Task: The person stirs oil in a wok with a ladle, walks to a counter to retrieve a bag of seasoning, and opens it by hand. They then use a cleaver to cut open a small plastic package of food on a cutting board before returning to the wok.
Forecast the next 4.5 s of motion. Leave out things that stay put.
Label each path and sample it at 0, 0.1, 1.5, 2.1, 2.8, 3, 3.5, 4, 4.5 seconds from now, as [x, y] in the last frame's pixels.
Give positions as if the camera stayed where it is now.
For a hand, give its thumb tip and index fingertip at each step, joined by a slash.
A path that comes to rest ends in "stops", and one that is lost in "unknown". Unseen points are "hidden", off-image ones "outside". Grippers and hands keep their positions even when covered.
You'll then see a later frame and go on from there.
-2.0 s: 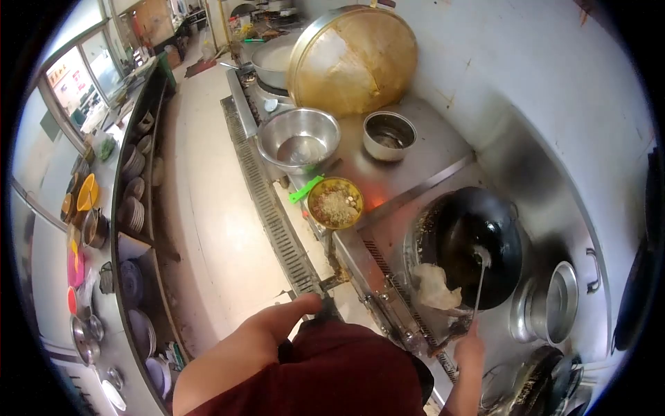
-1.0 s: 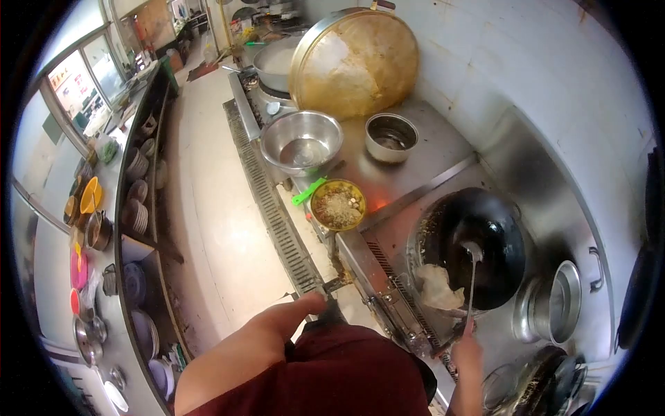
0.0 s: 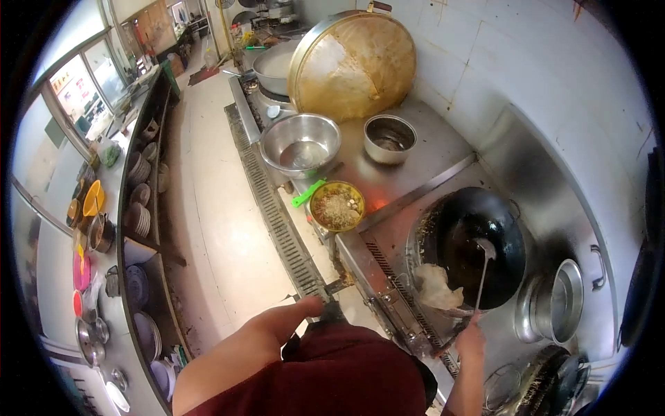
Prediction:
left hand: [318, 313]/[314, 311] [320, 311]/[317, 310] [317, 299]/[316, 299] [322, 299]/[320, 300] [322, 301]/[322, 302] [322, 303]/[321, 304] [320, 304]/[319, 305] [319, 305]/[317, 302] [379, 389]/[377, 385]
right hand: [462, 336]/[483, 309] [461, 347]/[478, 321] [456, 347]/[473, 323] [449, 350]/[476, 317] [460, 340]/[477, 318] [460, 339]/[476, 318] [456, 337]/[475, 319] [448, 403]/[454, 404] outside

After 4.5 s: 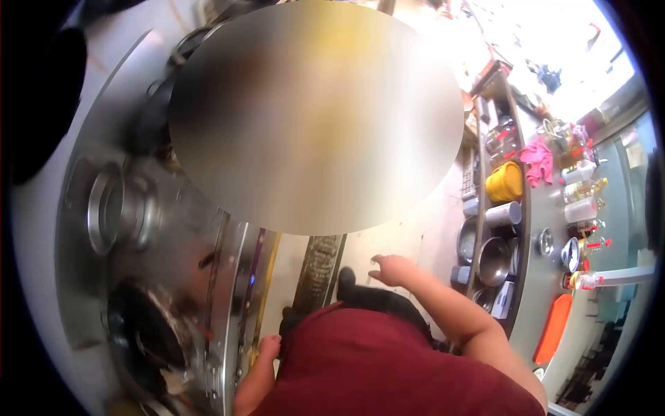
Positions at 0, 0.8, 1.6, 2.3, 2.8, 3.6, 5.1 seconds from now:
red printed seasoning pouch: hidden hidden [532, 1] [532, 1] [532, 1] outside outside
left hand: [278, 340]/[278, 341] [371, 67]/[366, 69] [383, 21]/[379, 22] outside outside outside outside
right hand: [371, 274]/[377, 260] [472, 211]/[471, 215] [461, 22]/[462, 25] outside/[497, 2] outside outside outside

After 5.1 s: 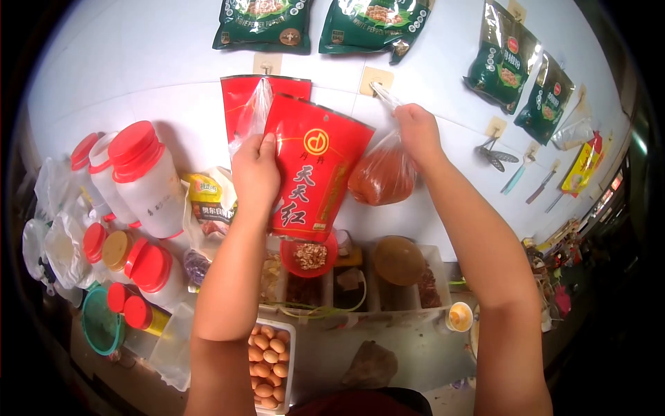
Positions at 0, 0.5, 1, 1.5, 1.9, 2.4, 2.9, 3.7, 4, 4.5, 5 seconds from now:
red printed seasoning pouch: [312, 170] [288, 194] [289, 198] [288, 207] [359, 276] [450, 331] [500, 342] [521, 392] [522, 383] [522, 362] [544, 348]
clear plastic bag of red powder: [383, 170] [377, 166] [377, 168] [366, 183] [354, 181] stops
left hand: [269, 135]/[270, 141] [248, 166]/[251, 171] [249, 171]/[254, 176] [245, 181]/[251, 185] [331, 246]/[333, 248] [448, 304]/[446, 305] [492, 317]/[492, 320] [534, 391]/[529, 381] [535, 376]/[532, 369] [541, 345]/[539, 344] [558, 333]/[556, 333]
right hand: [400, 110]/[395, 118] [392, 108]/[390, 116] [387, 109]/[388, 119] [373, 139]/[375, 141] [379, 227]/[379, 225] [481, 285]/[475, 288] [541, 340]/[534, 330] [570, 360]/[562, 355] [547, 371]/[547, 370] [544, 347]/[549, 343] [558, 334]/[562, 332]

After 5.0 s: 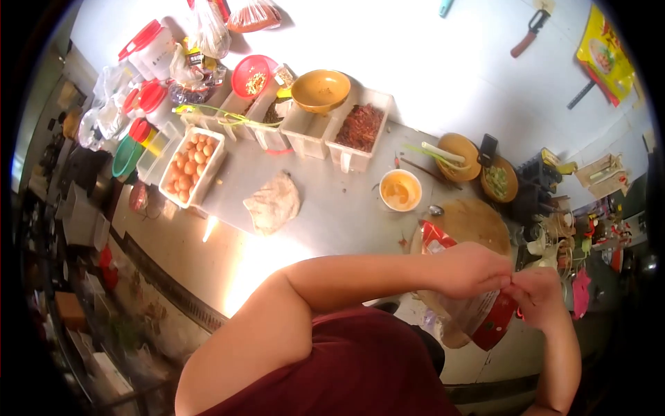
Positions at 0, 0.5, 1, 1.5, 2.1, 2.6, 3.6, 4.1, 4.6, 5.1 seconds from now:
red printed seasoning pouch: [473, 304] [511, 329] [518, 324] [510, 304] [510, 293] [509, 290] [522, 290] [514, 298] [530, 276] [540, 287]
left hand: [501, 284]/[498, 282] [537, 305]/[532, 305] [551, 294]/[548, 292] [535, 278]/[533, 271] [532, 276]/[534, 267] [538, 256]/[537, 253] [532, 270]/[530, 267] [538, 264]/[533, 264] [536, 246]/[541, 245] [542, 261]/[544, 255]
right hand: [505, 292]/[514, 293] [541, 314]/[547, 318] [551, 305]/[560, 308] [549, 284]/[556, 284] [544, 280]/[562, 278] [551, 280]/[556, 278] [539, 281]/[551, 278] [546, 288]/[550, 288] [554, 247]/[566, 252] [556, 241]/[567, 245]

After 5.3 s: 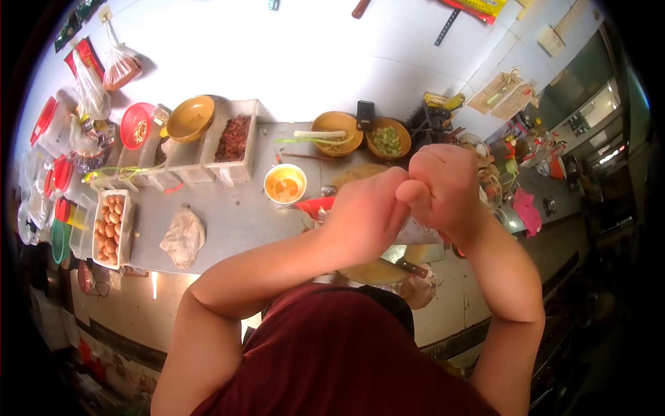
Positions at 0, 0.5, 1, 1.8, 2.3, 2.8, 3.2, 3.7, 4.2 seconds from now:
red printed seasoning pouch: [409, 231] [391, 235] [353, 213] [344, 234] [340, 232] [341, 233] [342, 233] [341, 239] [342, 241]
steel cleaver with wooden handle: [393, 254] [393, 254] [393, 254] [401, 235] [373, 203] [420, 271] [410, 210] stops
left hand: [405, 201]/[404, 194] [395, 188]/[401, 182] [342, 178]/[340, 186] [352, 217]/[349, 204] [353, 234]/[349, 213] [354, 233]/[343, 208] [358, 239]/[366, 228] [351, 241]/[357, 243] [345, 260]/[355, 257]
right hand: [391, 185]/[426, 180] [369, 196]/[412, 188] [412, 183]/[417, 169] [419, 271]/[417, 272] [385, 237]/[385, 257] [423, 301]/[425, 301] [398, 252]/[404, 243] [371, 235]/[376, 233] [358, 249]/[359, 250]

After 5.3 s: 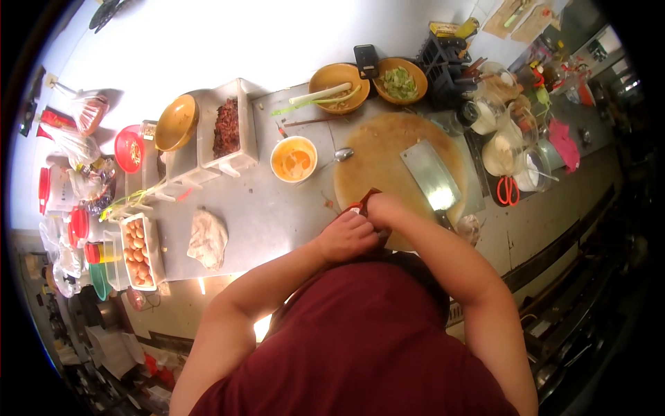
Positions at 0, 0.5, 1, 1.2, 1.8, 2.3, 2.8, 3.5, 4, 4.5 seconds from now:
red printed seasoning pouch: [359, 215] [367, 216] [322, 196] [361, 169] [490, 264] [488, 232] hidden hidden hidden hidden
steel cleaver with wooden handle: [431, 177] [431, 177] [431, 177] [431, 177] [431, 177] [431, 177] [431, 177] [424, 179] [412, 189] [427, 191]
clear packet of red-orange seasoning paste: hidden hidden [450, 192] [477, 202] [531, 312] [517, 313] [427, 218] [381, 204] stops
left hand: [369, 241]/[376, 233] [348, 210]/[345, 206] [294, 191]/[292, 193] [332, 181]/[333, 173] [482, 257]/[483, 254] [492, 245]/[492, 244] [415, 220]/[411, 205] [379, 226]/[377, 198] [388, 228]/[384, 195] [391, 225]/[385, 194]
right hand: [369, 222]/[369, 218] [378, 219]/[375, 207] [476, 191]/[472, 176] [505, 206]/[498, 190] [541, 327]/[539, 316] [529, 325]/[526, 316] [474, 214]/[468, 211] [432, 224]/[431, 221] [418, 235]/[418, 238] [430, 240]/[427, 244]

